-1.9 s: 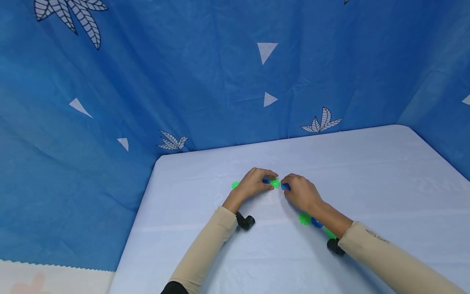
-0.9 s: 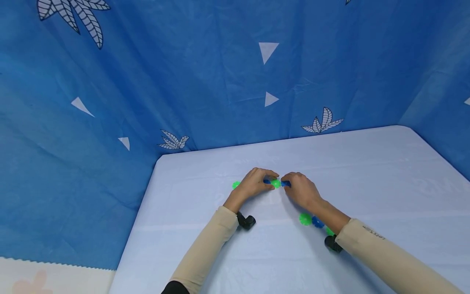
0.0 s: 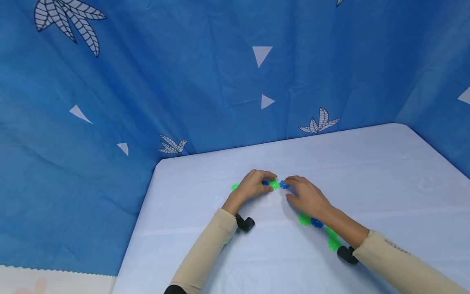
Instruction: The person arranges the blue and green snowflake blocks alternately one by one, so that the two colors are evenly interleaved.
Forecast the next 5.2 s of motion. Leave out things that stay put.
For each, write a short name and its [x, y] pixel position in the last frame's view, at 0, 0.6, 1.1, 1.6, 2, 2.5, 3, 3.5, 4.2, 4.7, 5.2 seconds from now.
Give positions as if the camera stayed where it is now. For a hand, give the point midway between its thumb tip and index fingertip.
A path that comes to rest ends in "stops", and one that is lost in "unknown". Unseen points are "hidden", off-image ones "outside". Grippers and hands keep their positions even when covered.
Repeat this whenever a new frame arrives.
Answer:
green snowflake block: [304, 220] [304, 220] [302, 219] [301, 219] [300, 202] [296, 188] [295, 185] stops
left hand: [276, 184] [287, 183] stops
right hand: [287, 191] [304, 221] [302, 225] [301, 222] [300, 205] [296, 190] [294, 186] [295, 186] [294, 185] [310, 205] [317, 226]

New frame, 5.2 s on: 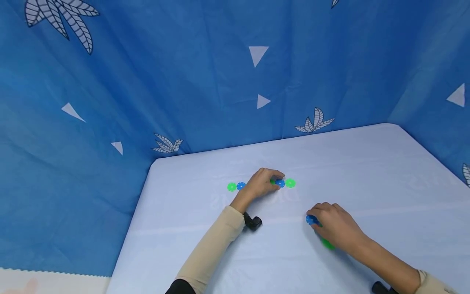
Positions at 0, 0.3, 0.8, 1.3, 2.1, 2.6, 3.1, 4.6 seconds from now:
blue snowflake block: [311, 220] [311, 221] [310, 221] [310, 221] [310, 221] [310, 222] [310, 216] [301, 183]
left hand: [283, 183] [283, 183] [288, 181] [293, 183] stops
right hand: [311, 224] [311, 225] [309, 226] [309, 225] [309, 226] [309, 226] [309, 221] [301, 184]

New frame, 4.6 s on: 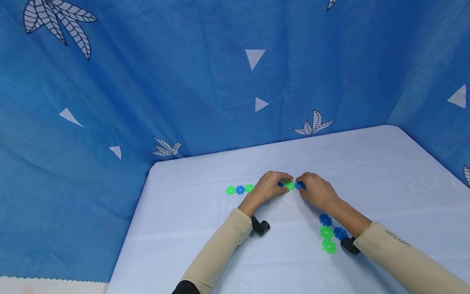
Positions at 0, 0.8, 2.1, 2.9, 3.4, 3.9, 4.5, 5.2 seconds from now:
green snowflake block: [329, 246] [329, 246] [329, 246] [330, 250] [331, 252] [327, 240] [319, 201] [313, 188]
left hand: [292, 185] [292, 185] [292, 185] [302, 187] stops
right hand: [300, 187] [300, 187] [320, 230] [330, 255] [331, 261] [326, 245] [317, 204] [313, 189]

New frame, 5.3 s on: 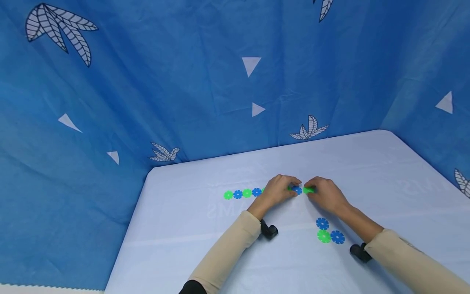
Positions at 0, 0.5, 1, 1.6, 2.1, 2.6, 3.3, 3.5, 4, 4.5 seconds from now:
blue snowflake block: [337, 237] [337, 237] [337, 237] [337, 237] [337, 237] [339, 240] [343, 238] [342, 223] [325, 195] [322, 191]
left hand: [301, 189] [301, 189] [300, 189] [301, 190] [304, 190] [311, 190] unknown
right hand: [309, 191] [307, 190] [308, 191] [324, 212] [337, 241] [336, 246] [342, 242] [341, 226] [325, 198] [320, 192]

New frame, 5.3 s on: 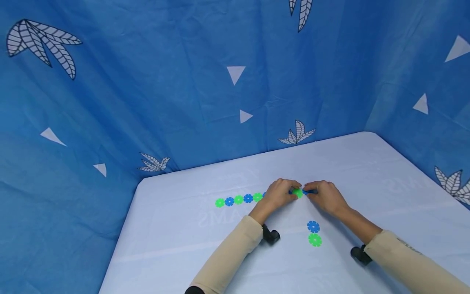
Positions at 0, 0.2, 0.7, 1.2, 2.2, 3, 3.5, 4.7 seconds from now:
green snowflake block: [315, 240] [315, 240] [315, 240] [315, 240] [315, 240] [315, 242] [325, 204] [319, 189]
left hand: [301, 193] [301, 193] [301, 192] [301, 192] [309, 191] stops
right hand: [308, 194] [308, 193] [308, 193] [312, 195] [314, 245] [315, 246] [324, 209] [320, 192]

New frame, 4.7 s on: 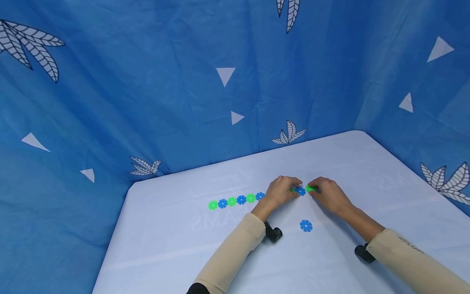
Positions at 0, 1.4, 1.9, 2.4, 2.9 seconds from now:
blue snowflake block: [305, 225] [305, 225] [306, 226] [315, 232] [322, 210]
left hand: [302, 190] [303, 189] [312, 189] stops
right hand: [312, 191] [311, 214] [305, 231] [313, 237] [321, 215]

